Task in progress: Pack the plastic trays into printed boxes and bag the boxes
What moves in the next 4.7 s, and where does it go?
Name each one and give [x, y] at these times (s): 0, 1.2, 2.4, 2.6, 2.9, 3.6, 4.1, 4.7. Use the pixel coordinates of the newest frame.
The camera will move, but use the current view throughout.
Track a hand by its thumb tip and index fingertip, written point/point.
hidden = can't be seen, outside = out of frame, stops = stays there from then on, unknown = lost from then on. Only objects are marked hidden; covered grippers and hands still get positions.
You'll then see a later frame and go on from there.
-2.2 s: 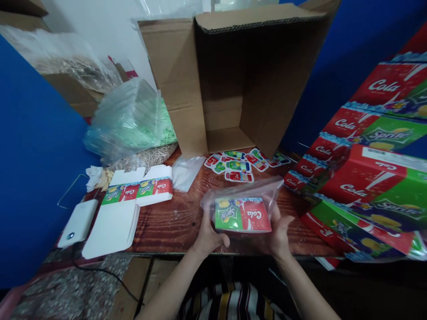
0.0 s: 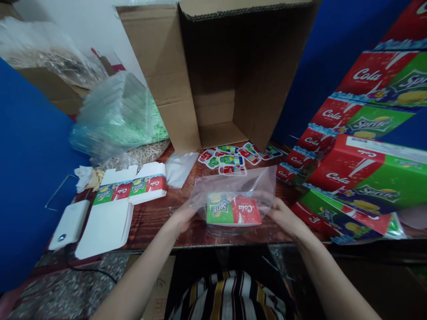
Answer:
red and green Cola/Sprite box: [233, 211] [233, 210] [232, 206] [232, 204] [233, 222] [234, 223] [233, 219] [246, 222]
clear plastic bag: [234, 200] [236, 206] [233, 207] [234, 215] [236, 237] [240, 239] [241, 236] hidden
left hand: [209, 199]/[208, 198] [215, 234]/[210, 200] [230, 226]/[218, 202] [221, 199]/[216, 195] [215, 227]/[217, 223] [214, 254]/[214, 258] [215, 250]/[217, 258] [219, 255]/[239, 278]
right hand: [254, 207]/[250, 196] [255, 228]/[257, 199] [236, 222]/[236, 213] [248, 199]/[241, 194] [271, 226]/[250, 218] [263, 255]/[259, 255] [268, 259]/[263, 258] unknown

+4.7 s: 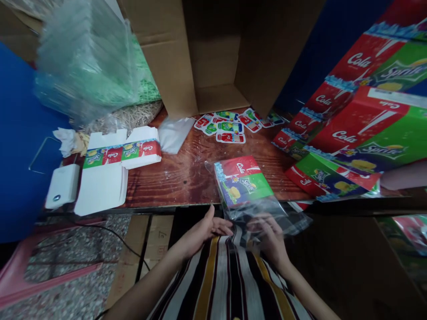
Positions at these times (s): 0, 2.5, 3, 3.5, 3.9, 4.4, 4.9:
clear plastic bag: hidden [247, 196] [247, 196] [247, 196] [246, 197] [244, 198] [240, 206]
left hand: [215, 210]/[232, 228] [235, 231]/[225, 230] [234, 227]/[226, 226] [236, 229]/[231, 231] [236, 230]/[231, 232] [233, 234]/[230, 236] [225, 245]/[222, 246]

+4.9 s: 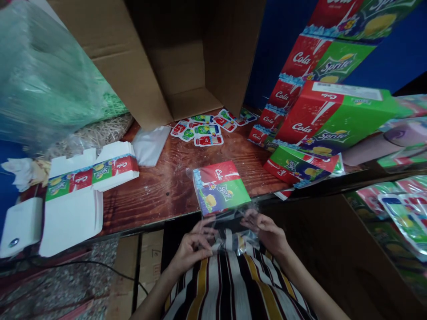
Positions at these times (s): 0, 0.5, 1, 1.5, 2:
red and green Cola/Sprite box: [221, 188] [222, 187] [208, 156] [210, 152] [213, 154]
clear plastic bag: [225, 207] [226, 203] [210, 162] [211, 156] [214, 158]
left hand: [214, 251]/[211, 253] [208, 250]/[206, 248] [185, 177]/[181, 183] [187, 162]/[184, 166] [195, 165]/[189, 149]
right hand: [262, 225]/[262, 227] [265, 222]/[265, 224] [245, 164]/[245, 169] [234, 152]/[235, 157] [238, 156]/[236, 155]

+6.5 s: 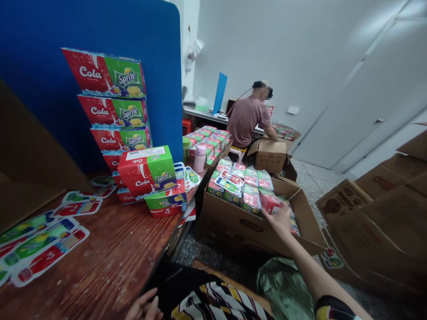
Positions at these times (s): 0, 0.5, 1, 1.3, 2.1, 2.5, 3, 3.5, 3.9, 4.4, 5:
red and green Cola/Sprite box: [147, 171] [147, 171] [147, 171] [147, 171] [98, 234] [66, 290] stops

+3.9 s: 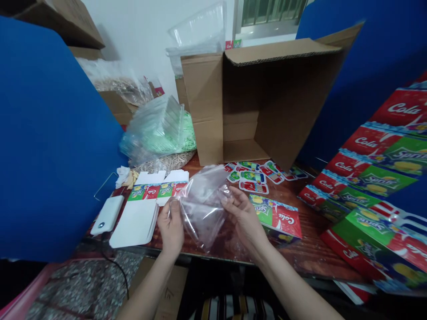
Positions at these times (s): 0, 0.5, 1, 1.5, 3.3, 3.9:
clear plastic bag: [204, 210] [229, 229] [258, 250] [266, 255] [280, 291] [266, 253]
left hand: [177, 200]/[183, 204] [173, 235]/[194, 237] [252, 220]/[248, 206] [245, 246]/[236, 248] [259, 283]/[261, 289] [256, 240]/[250, 240]
right hand: [224, 200]/[230, 189] [252, 198]/[250, 193] [274, 210]/[266, 211] [290, 237]/[285, 222] [302, 304]/outside [311, 253]/[308, 265]

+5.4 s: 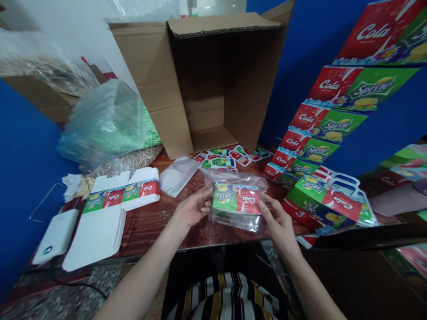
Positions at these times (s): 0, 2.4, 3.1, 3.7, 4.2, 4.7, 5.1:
red and green Cola/Sprite box: [237, 204] [239, 202] [237, 202] [238, 202] [234, 199] [227, 218] [226, 223]
clear plastic bag: [236, 200] [240, 196] [241, 201] [238, 204] [235, 203] [229, 224] [229, 241]
left hand: [213, 188]/[209, 188] [200, 194]/[207, 186] [193, 195]/[205, 182] [198, 195]/[208, 184] [226, 199]/[216, 184] [209, 202]/[213, 203] [188, 240]/[198, 227]
right hand: [260, 204]/[259, 195] [262, 196]/[251, 197] [269, 199]/[253, 189] [272, 200]/[254, 187] [249, 201]/[243, 198] [253, 203]/[245, 195] [252, 283]/[251, 230]

